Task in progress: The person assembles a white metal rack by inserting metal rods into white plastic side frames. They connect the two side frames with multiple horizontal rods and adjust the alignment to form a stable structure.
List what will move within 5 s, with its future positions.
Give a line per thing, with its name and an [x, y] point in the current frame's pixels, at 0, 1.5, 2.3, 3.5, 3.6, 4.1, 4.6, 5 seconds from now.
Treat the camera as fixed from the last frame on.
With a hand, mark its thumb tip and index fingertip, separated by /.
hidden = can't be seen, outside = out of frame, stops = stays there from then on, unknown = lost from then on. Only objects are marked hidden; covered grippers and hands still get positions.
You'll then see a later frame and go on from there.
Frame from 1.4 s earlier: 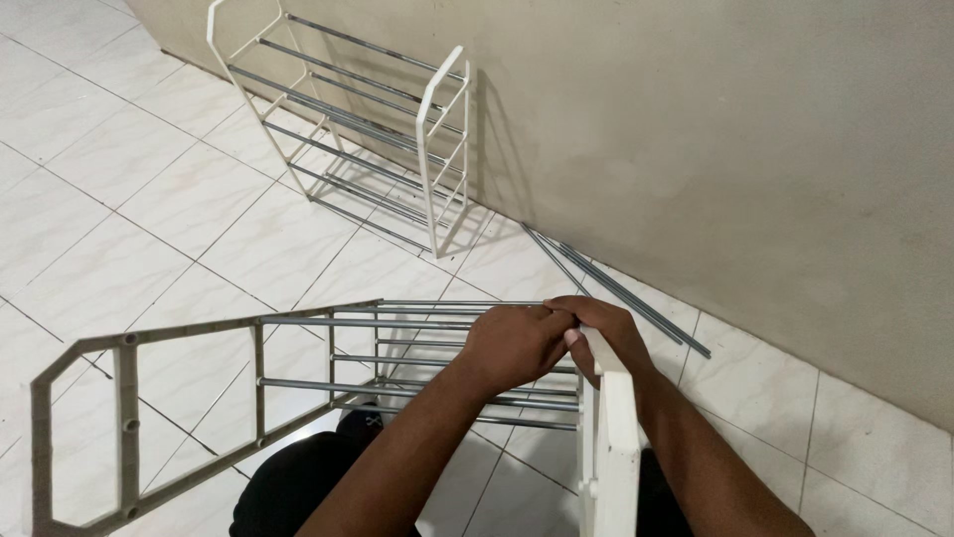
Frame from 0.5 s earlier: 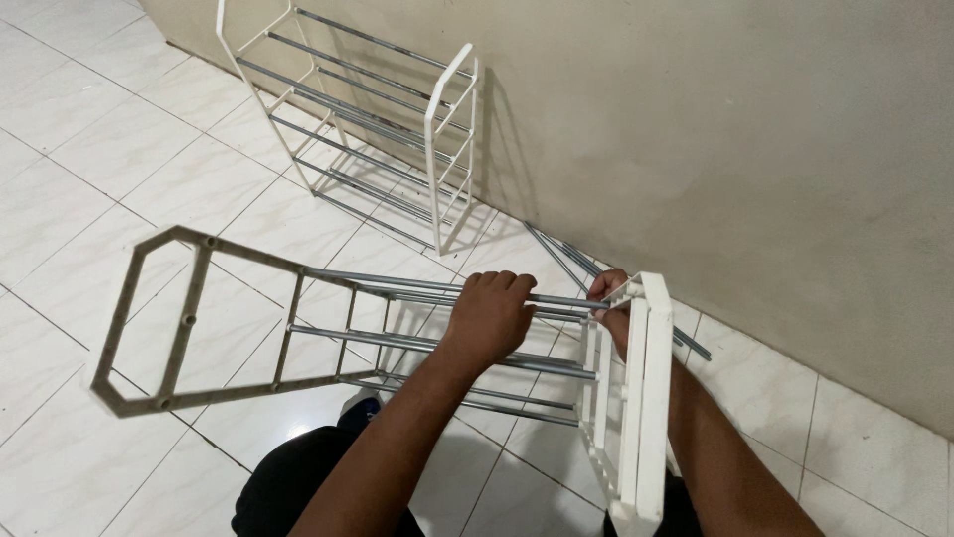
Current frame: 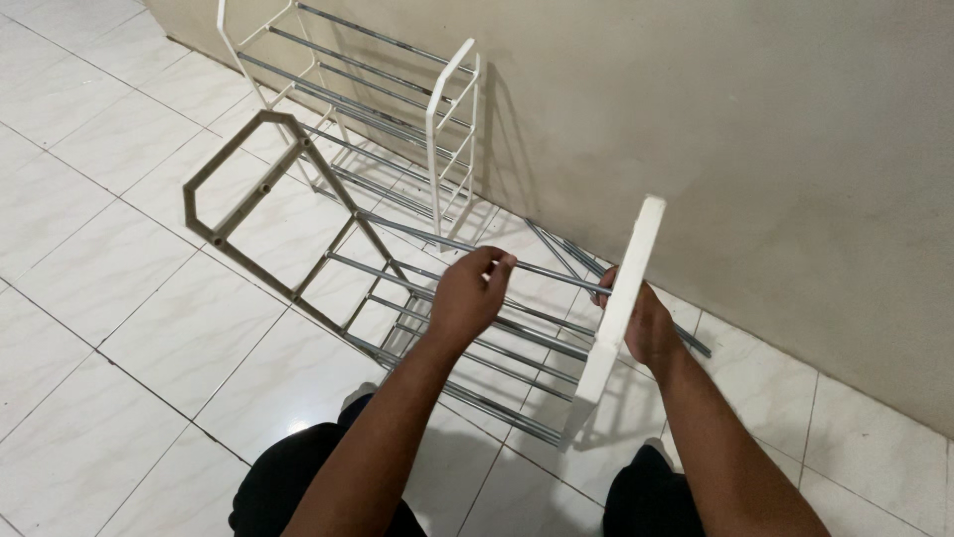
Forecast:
white shoe rack with metal rods: [455, 313] [450, 344] [441, 346] [422, 348] [420, 347] [403, 323] [399, 310] [398, 303]
gray metal rod: [484, 254] [475, 297] [470, 299] [450, 303] [448, 305] [424, 304] [425, 305] [416, 300]
left hand: [509, 264]/[502, 263] [487, 243]/[554, 260] [440, 250]/[424, 251] [345, 241]/[328, 233] [325, 225]/[320, 233] [290, 205]/[291, 202] [275, 186]/[277, 185] [277, 183]/[272, 165]
right hand: [621, 280]/[606, 286] [558, 307]/[548, 302] [545, 339]/[562, 358] [531, 347]/[537, 366] [535, 353]/[543, 373] [502, 361]/[522, 382] [482, 332]/[501, 344] [348, 251]/[379, 251]

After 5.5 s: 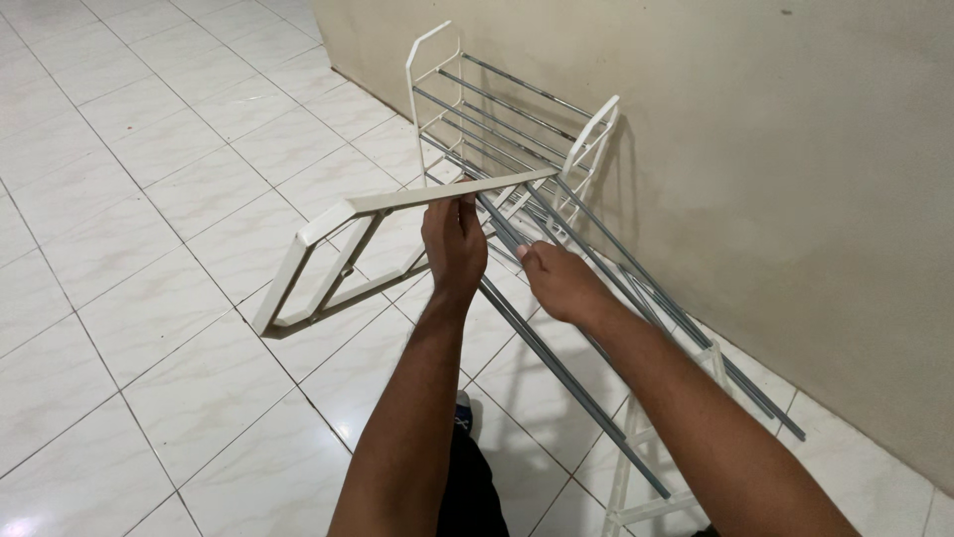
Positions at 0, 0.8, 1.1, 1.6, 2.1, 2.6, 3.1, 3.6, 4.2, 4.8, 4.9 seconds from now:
white shoe rack with metal rods: [559, 313] [564, 318] [560, 318] [558, 316] [555, 316] [556, 316] [556, 319] [557, 318] [539, 311] [525, 307] [527, 309]
gray metal rod: [574, 316] [582, 323] [579, 322] [580, 321] [576, 321] [577, 321] [575, 320] [575, 319] [572, 318] [552, 301] [558, 304]
left hand: [470, 193]/[469, 181] [485, 197]/[485, 191] [485, 197]/[488, 193] [484, 195]/[486, 184] [483, 195]/[486, 186] [480, 194]/[482, 182] [480, 191]/[480, 186] [478, 193]/[480, 186] [454, 197]/[454, 201] [419, 209]/[423, 213] [421, 209]/[425, 210]
right hand: [521, 246]/[533, 272] [509, 241]/[528, 241] [515, 224]/[516, 216] [499, 209]/[503, 228] [497, 213]/[509, 221] [497, 216]/[509, 221] [493, 214]/[507, 220] [493, 219]/[507, 225] [553, 290]/[554, 293] [590, 340]/[592, 350] [597, 340]/[595, 343]

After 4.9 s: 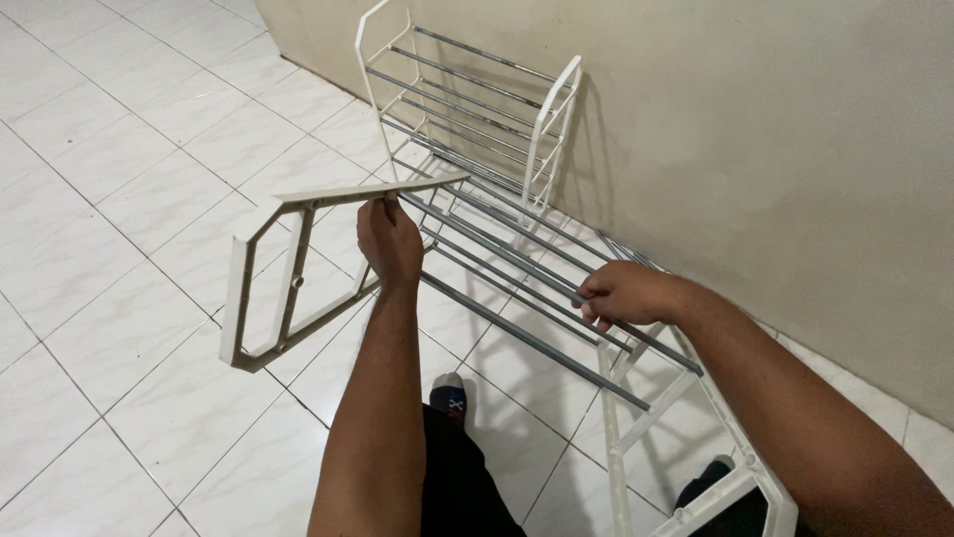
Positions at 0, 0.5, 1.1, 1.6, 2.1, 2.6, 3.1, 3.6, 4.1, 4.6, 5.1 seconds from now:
white shoe rack with metal rods: [510, 286] [527, 306] [532, 314] [547, 317] [539, 318] [533, 315] [542, 311] [553, 299] [554, 298] [546, 297] [545, 298]
gray metal rod: [540, 277] [561, 296] [567, 304] [563, 303] [555, 304] [525, 278] [543, 280] [553, 264] stops
left hand: [390, 195]/[394, 196] [418, 201]/[420, 211] [427, 208]/[430, 212] [479, 250]/[460, 260] [589, 330]/[570, 316] [563, 286]/[531, 295] [609, 290]/[584, 290] [681, 297]/[688, 285] stops
right hand: [582, 309]/[581, 313] [595, 329]/[605, 326] [596, 338]/[608, 332] [593, 334]/[601, 326] [603, 323]/[602, 313] [682, 301]/[659, 279] [681, 303]/[679, 287] [685, 305]/[685, 281] stops

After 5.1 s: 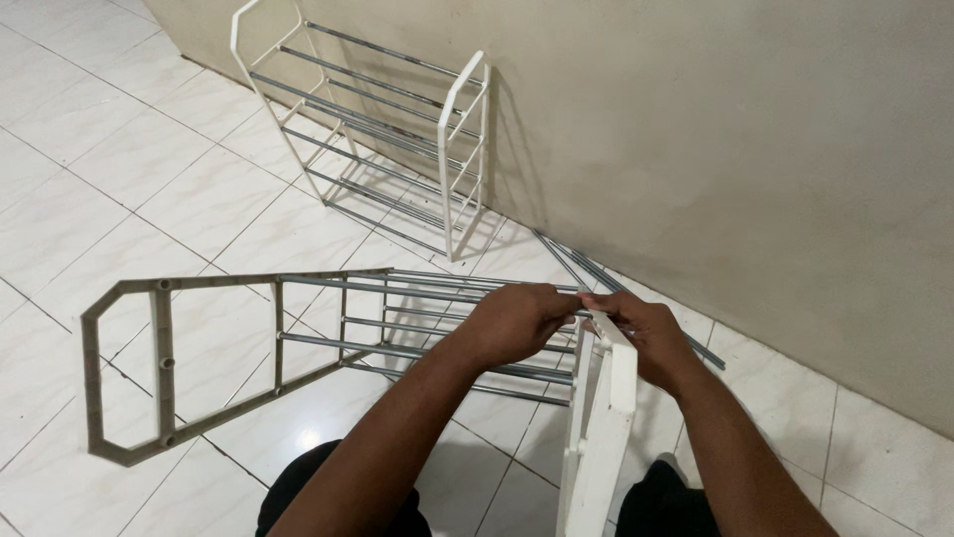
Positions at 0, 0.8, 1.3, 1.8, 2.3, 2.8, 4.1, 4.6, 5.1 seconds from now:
white shoe rack with metal rods: [435, 331] [433, 329] [432, 329] [429, 331] [423, 352] [428, 339] [435, 371] [417, 329] [397, 334]
gray metal rod: [432, 295] [436, 290] [436, 290] [433, 290] [415, 310] [446, 291] [467, 346] [462, 289] [478, 319]
left hand: [567, 318]/[576, 309] [578, 324]/[578, 313] [573, 323]/[579, 309] [571, 321]/[582, 306] [564, 306]/[566, 297] [563, 336]/[565, 321] [340, 240]/[332, 249] [309, 219]/[305, 228] [358, 235]/[337, 207]
right hand: [586, 328]/[583, 304] [588, 337]/[582, 310] [588, 338]/[587, 314] [588, 342]/[589, 320] [573, 366]/[562, 340] [587, 324]/[586, 306] [514, 384]/[522, 398] [530, 322]/[537, 311] [408, 267]/[398, 236]

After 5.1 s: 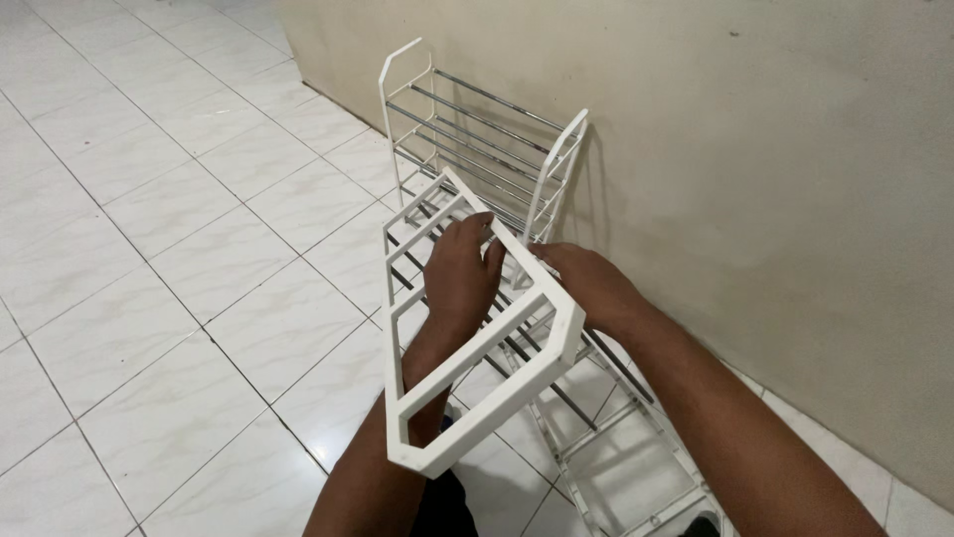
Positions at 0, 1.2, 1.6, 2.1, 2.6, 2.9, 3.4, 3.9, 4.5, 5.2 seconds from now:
white shoe rack with metal rods: [514, 336] [511, 338] [510, 339] [503, 339] [504, 335] [504, 333] [523, 330] [536, 325] [519, 359] [517, 355]
gray metal rod: [589, 336] [593, 335] [592, 331] [579, 333] [579, 331] [580, 331] [612, 295] [741, 280] [723, 331] [692, 343]
left hand: [500, 244]/[489, 218] [504, 261]/[500, 231] [511, 263]/[509, 228] [510, 261]/[503, 226] [494, 260]/[494, 219] [496, 251]/[489, 217] [504, 232]/[486, 213] [453, 212]/[441, 209] [429, 238]/[424, 247] [512, 328]/[495, 306]
right hand: [536, 279]/[526, 252] [525, 271]/[522, 264] [522, 271]/[528, 265] [519, 269]/[516, 265] [513, 269]/[512, 262] [513, 273]/[517, 264] [585, 233]/[591, 220] [752, 230]/[760, 218] [763, 286]/[773, 283] [740, 303]/[736, 293]

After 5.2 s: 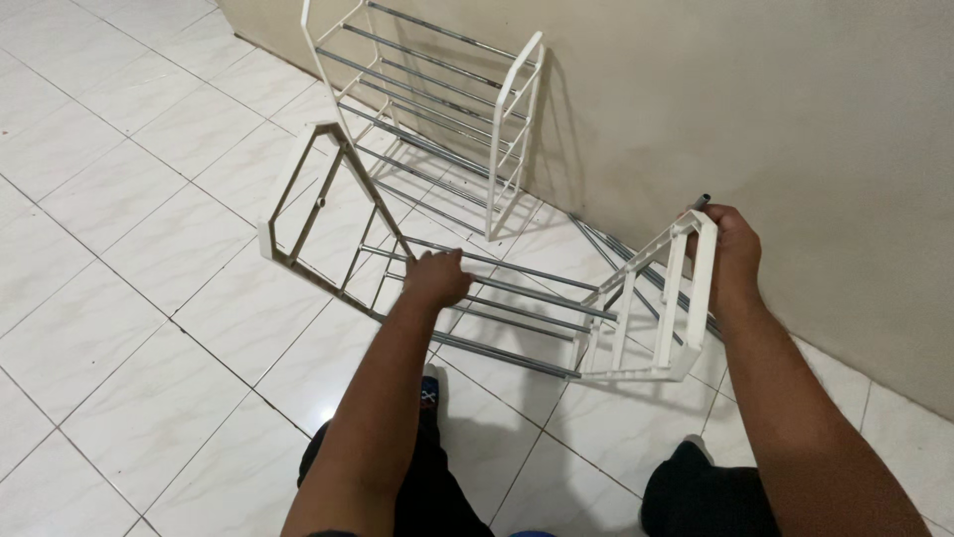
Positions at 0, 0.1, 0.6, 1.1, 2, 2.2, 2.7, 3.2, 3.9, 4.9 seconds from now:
white shoe rack with metal rods: [484, 303] [480, 298] [486, 287] [483, 282] [476, 301] [474, 300] [474, 300] [474, 300] [484, 278] [473, 292]
gray metal rod: [644, 268] [649, 266] [684, 267] [706, 236] [626, 261] stops
left hand: [472, 277]/[454, 256] [477, 287]/[463, 269] [482, 284]/[467, 254] [534, 285]/[525, 251] [604, 266]/[599, 258] [605, 267]/[597, 259] [601, 265]/[590, 256] [578, 245]/[570, 236] [574, 309]/[566, 287] [604, 282]/[600, 277]
right hand: [696, 221]/[692, 211] [694, 225]/[694, 214] [739, 250]/[749, 249] [743, 242]/[753, 245] [660, 328]/[661, 327] [657, 333]/[654, 332] [667, 356]/[664, 358] [642, 324]/[639, 329] [632, 292]/[626, 290] [609, 308]/[614, 265]

